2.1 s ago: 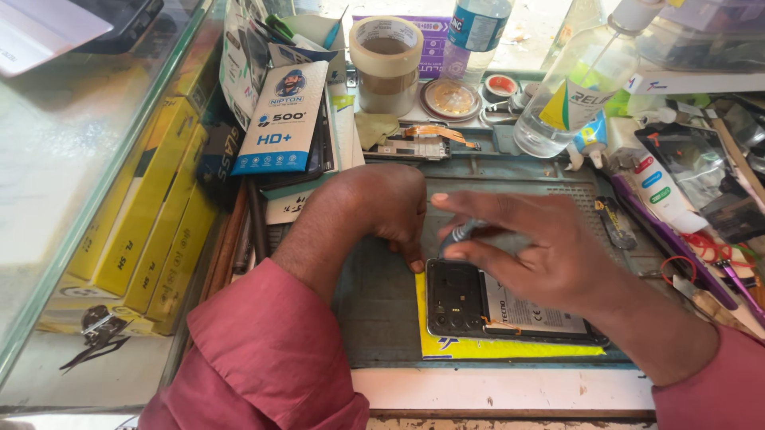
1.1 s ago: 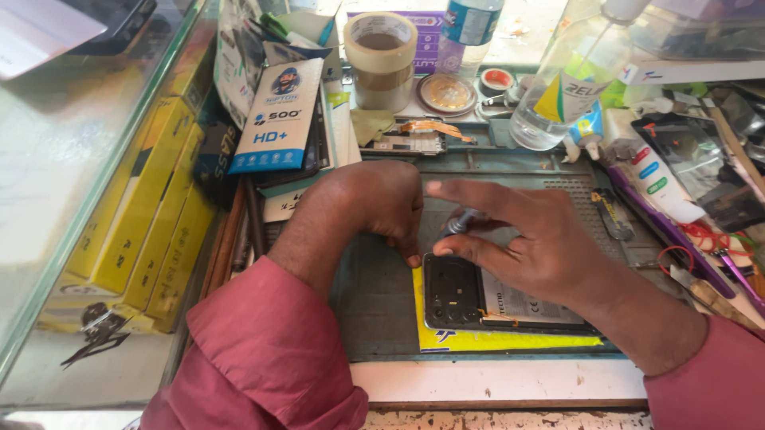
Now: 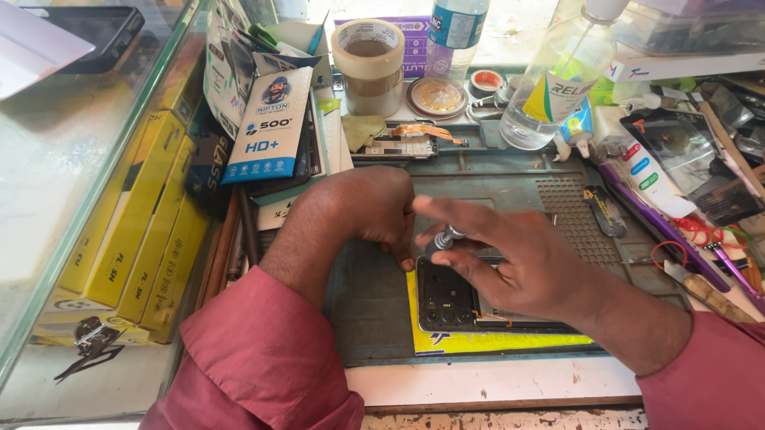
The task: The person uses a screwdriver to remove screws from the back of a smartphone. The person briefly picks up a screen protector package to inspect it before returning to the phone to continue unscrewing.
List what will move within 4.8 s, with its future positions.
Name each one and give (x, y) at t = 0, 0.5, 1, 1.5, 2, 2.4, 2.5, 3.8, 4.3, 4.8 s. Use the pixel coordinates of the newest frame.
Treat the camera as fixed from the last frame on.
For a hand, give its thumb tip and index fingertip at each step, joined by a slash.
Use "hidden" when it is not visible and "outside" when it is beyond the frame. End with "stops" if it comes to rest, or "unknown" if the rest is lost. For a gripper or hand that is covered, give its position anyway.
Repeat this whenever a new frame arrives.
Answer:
grey precision screwdriver: (445, 240) (617, 141) (624, 229) (634, 211) (545, 130) (550, 150) (550, 149) (553, 148) (541, 149) (538, 157)
left hand: (402, 271)/(393, 247) (404, 267)/(398, 248) (401, 243)/(400, 238) (432, 225)/(432, 217) (469, 215)/(490, 198) (470, 220)/(490, 200) (472, 222)/(491, 202) (480, 213)/(487, 205) stops
right hand: (437, 262)/(421, 199) (586, 172)/(597, 111) (617, 251)/(593, 204) (630, 228)/(611, 172) (537, 139)/(544, 65) (545, 157)/(555, 90) (544, 158)/(557, 91) (542, 164)/(560, 93) (531, 168)/(546, 99) (526, 175)/(544, 107)

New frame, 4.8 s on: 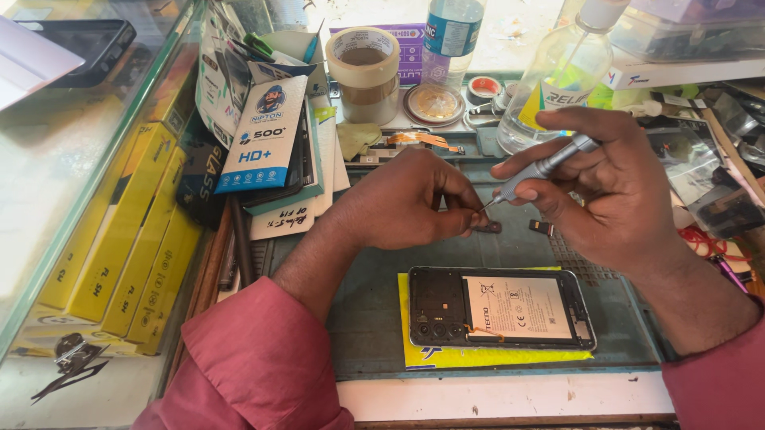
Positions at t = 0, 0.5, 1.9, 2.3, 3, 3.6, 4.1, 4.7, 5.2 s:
grey precision screwdriver: (538, 171) (573, 147) (664, 118) (721, 169) (710, 265) (665, 279) (649, 281) (632, 275) (628, 272)
left hand: (474, 223)/(486, 220) (481, 272)/(449, 227) (445, 353)/(460, 254) (452, 356)/(468, 260) (448, 357)/(463, 268) (448, 358)/(465, 267) (445, 359)/(461, 267) stops
right hand: (526, 188)/(544, 120) (556, 162)/(580, 93) (636, 139)/(684, 40) (683, 188)/(743, 98) (684, 274)/(736, 219) (641, 289)/(685, 231) (627, 294)/(660, 236) (607, 294)/(636, 232) (634, 290)/(641, 231)

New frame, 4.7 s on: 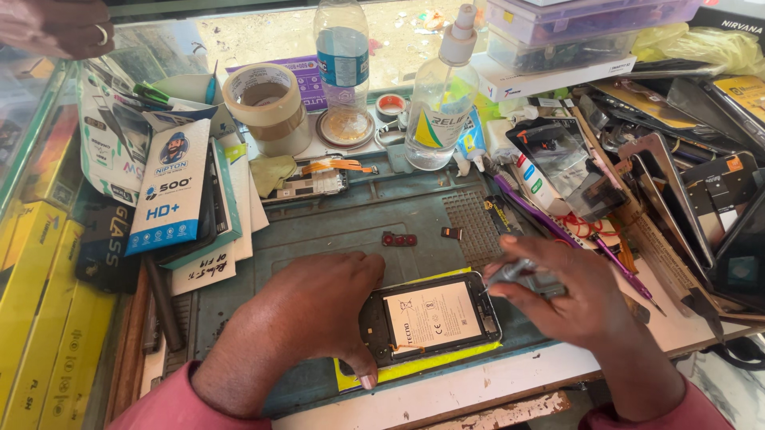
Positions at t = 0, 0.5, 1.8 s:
right hand: (496, 291)/(504, 236) (512, 285)/(506, 235) (511, 286)/(505, 229)

